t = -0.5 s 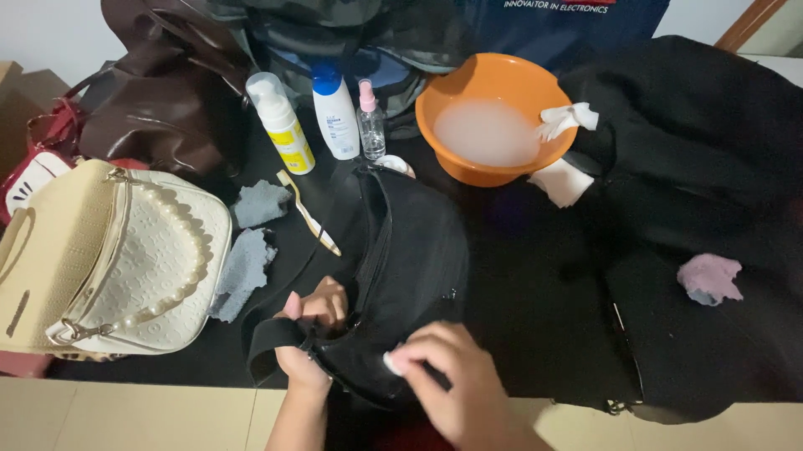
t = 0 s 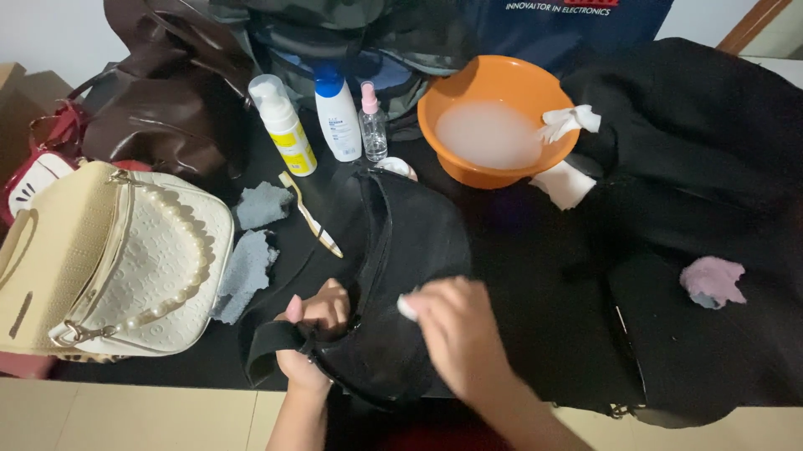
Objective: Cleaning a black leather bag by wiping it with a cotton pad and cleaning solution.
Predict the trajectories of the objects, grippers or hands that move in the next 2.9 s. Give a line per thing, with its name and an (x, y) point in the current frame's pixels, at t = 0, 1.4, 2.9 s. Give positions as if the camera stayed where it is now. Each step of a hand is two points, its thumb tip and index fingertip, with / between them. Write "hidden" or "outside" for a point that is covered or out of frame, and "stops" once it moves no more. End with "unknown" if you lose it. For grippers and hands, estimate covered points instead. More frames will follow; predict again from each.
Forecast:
white cotton pad: (406, 307) (374, 365) (361, 365)
right hand: (420, 310)/(404, 306) (382, 355)/(378, 360) (365, 361)/(360, 363)

